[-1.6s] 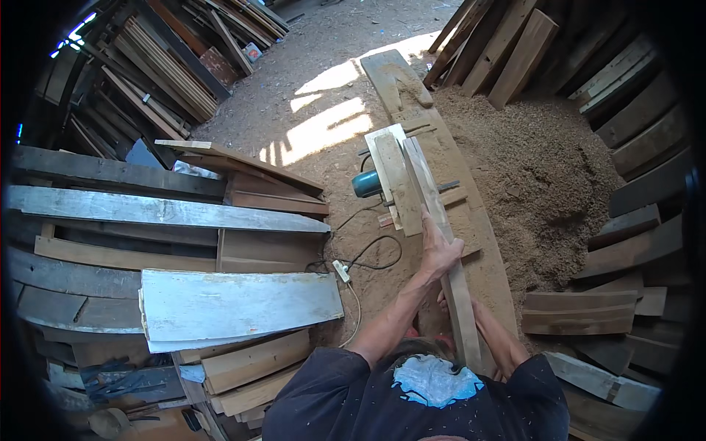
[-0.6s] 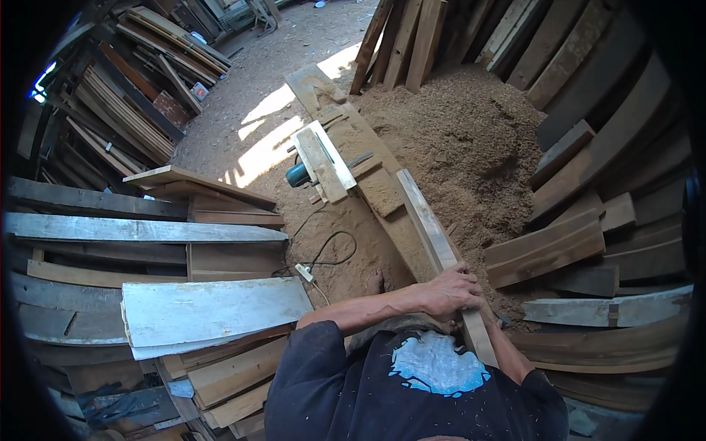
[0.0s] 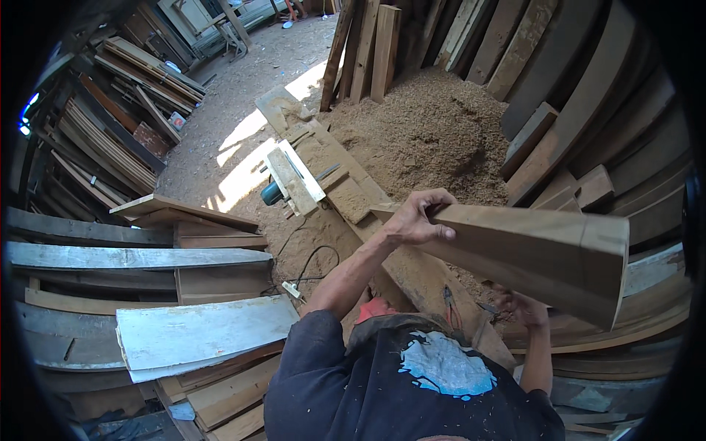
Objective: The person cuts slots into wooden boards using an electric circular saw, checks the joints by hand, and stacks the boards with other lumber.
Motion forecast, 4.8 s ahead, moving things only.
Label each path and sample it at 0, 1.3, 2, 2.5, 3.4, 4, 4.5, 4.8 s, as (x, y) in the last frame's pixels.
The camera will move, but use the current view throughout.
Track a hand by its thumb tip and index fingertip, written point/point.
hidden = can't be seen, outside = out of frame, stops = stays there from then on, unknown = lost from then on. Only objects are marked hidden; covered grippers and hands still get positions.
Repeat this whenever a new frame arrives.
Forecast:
thick wooden board with slotted end: (491, 245) (320, 85) (298, 84) (286, 88) (276, 89) (277, 83) (285, 84) (286, 84)
left hand: (457, 240)/(456, 211) (255, 78)/(285, 72) (316, 103)/(241, 68) (286, 108)/(227, 78) (272, 97)/(216, 72) (271, 97)/(212, 75) (278, 100)/(247, 77) (275, 99)/(222, 72)
right hand: (516, 292)/(503, 279) (323, 189)/(325, 180) (310, 188)/(312, 174) (312, 196)/(310, 180) (305, 186)/(303, 176) stops

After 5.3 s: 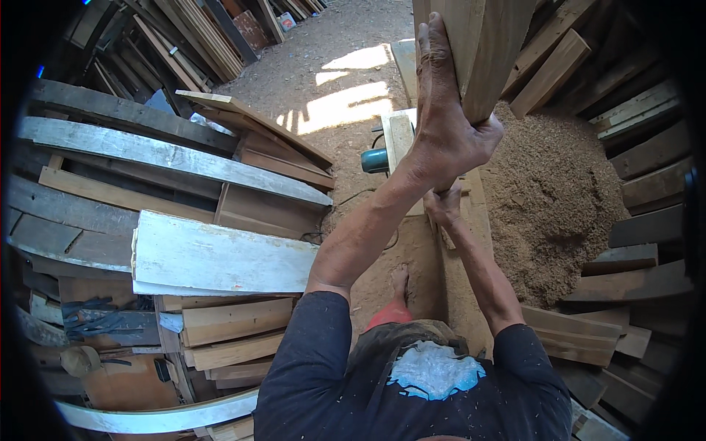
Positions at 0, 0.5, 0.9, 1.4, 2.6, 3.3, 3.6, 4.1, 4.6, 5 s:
thick wooden board with slotted end: (484, 77) (481, 76) (478, 71) (475, 68) (461, 50) (438, 114) (435, 111) (434, 108) stops
left hand: (486, 113)/(421, 10) (487, 103)/(440, 12) (478, 96)/outside (473, 86)/outside (461, 64)/outside (454, 54)/outside (451, 49)/outside (450, 43)/outside (449, 41)/outside (452, 38)/outside
right hand: (425, 186)/(429, 175) (425, 176)/(430, 167) (425, 173)/(430, 165) (422, 168)/(428, 163) (419, 152)/(424, 147) (417, 142)/(422, 136) (416, 139)/(420, 133) (415, 134)/(418, 123) stops

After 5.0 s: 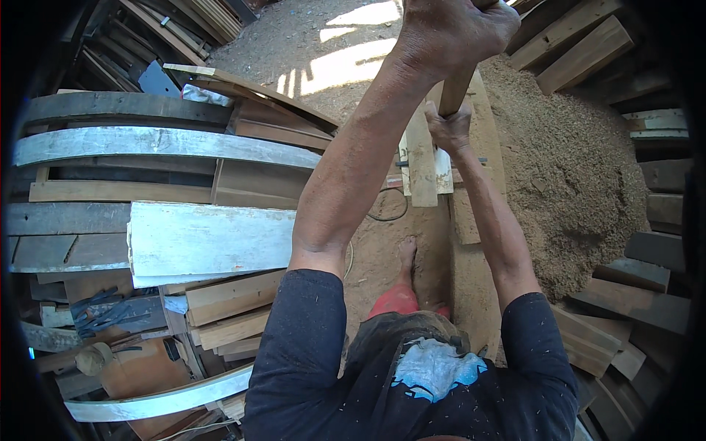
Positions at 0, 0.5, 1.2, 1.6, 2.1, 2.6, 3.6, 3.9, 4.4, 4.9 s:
thick wooden board with slotted end: (458, 84) (454, 68) (448, 59) (444, 50) (441, 45) (438, 33) (505, 207) (509, 238) (532, 252) (546, 245)
right hand: (429, 107)/(434, 97) (425, 98)/(431, 89) (424, 88)/(429, 83) (423, 81)/(427, 62) (422, 76)/(425, 65) (415, 53)/(420, 43) (549, 139)/(511, 137) (547, 173)/(514, 161) (531, 287)/(544, 252) (457, 324)/(493, 302)

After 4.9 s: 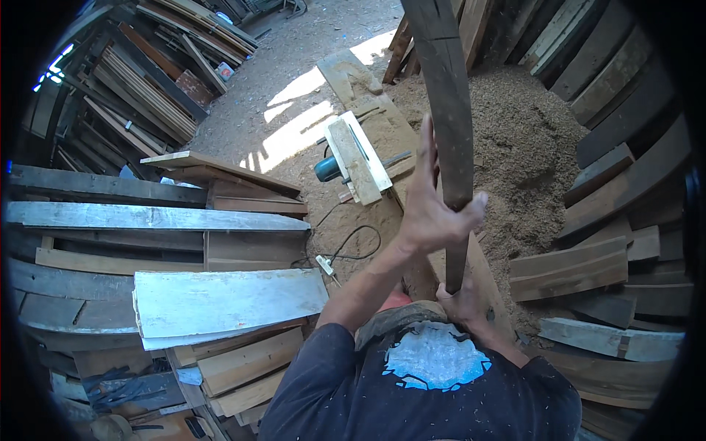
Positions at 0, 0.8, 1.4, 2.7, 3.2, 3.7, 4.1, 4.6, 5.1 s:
thick wooden board with slotted end: (456, 165) (428, 56) (392, 70) (361, 51) (357, 47) (355, 116) (354, 112) (349, 106) (348, 99)
left hand: (469, 199)/(423, 122) (421, 89)/(359, 6) (381, 87)/(311, 21) (357, 56)/(277, 2) (353, 50)/outside (338, 36)/outside (340, 36)/outside (334, 32)/outside (334, 28)/outside
right hand: (442, 288)/(463, 252) (393, 199)/(394, 186) (370, 186)/(374, 176) (361, 163)/(364, 158) (359, 157)/(361, 153) (354, 147)/(356, 144) (353, 142)/(355, 141) (347, 136)/(350, 134) (346, 130)/(349, 130)

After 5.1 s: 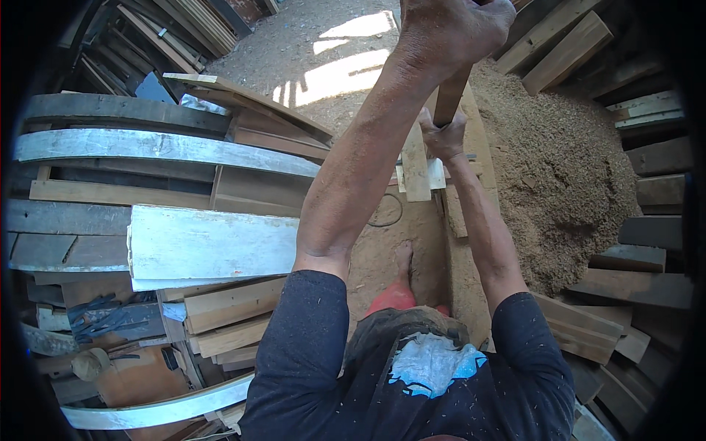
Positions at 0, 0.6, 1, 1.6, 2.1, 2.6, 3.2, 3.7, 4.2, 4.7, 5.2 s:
thick wooden board with slotted end: (453, 88) (450, 78) (446, 73) (441, 64) (433, 52) (426, 29) outside (594, 159) (521, 309) (506, 281) (489, 265)
right hand: (422, 110)/(427, 111) (420, 103)/(425, 107) (418, 98)/(423, 98) (417, 86)/(422, 86) (413, 74)/(419, 77) (407, 59)/(413, 62) (402, 21)/(410, 25) (599, 257)/(615, 200) (571, 278)/(568, 259) (561, 268)/(552, 237) (538, 262)/(528, 241)

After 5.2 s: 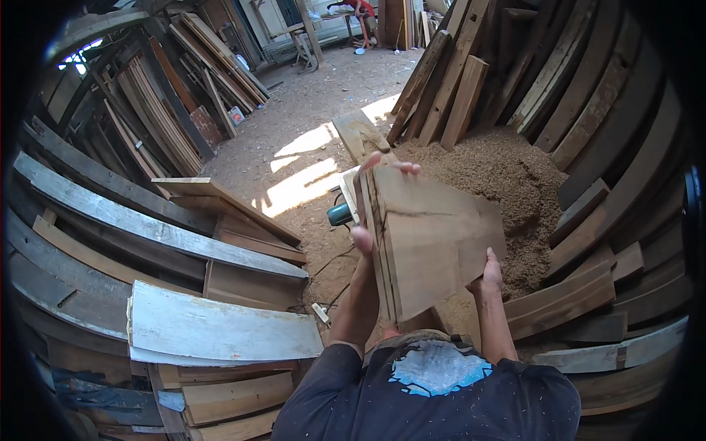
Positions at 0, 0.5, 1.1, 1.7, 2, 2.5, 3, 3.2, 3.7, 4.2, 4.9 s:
thick wooden board with slotted end: (436, 237) (445, 215) (463, 200) (465, 179) (462, 177) (467, 175) (464, 136) (448, 122) (415, 128) (404, 123) (395, 116)
left hand: (353, 240)/(378, 154) (379, 97)/(394, 97) (407, 70)/(434, 86) (425, 55)/(440, 63) (401, 52)/(420, 53) (504, 198)/(443, 132) (472, 153)/(439, 85) (453, 137)/(413, 62) (417, 141)/(373, 82) (411, 135)/(358, 79) (399, 123)/(368, 77)
right hand: (488, 246)/(473, 237) (482, 269)/(473, 265) (479, 276)/(468, 281) (489, 265)/(481, 247) (472, 275)/(475, 249) (460, 281)/(466, 253) (434, 245)/(439, 217) (411, 233)/(416, 226) (395, 231)/(399, 223) (390, 229)/(390, 215) (382, 214)/(384, 206)

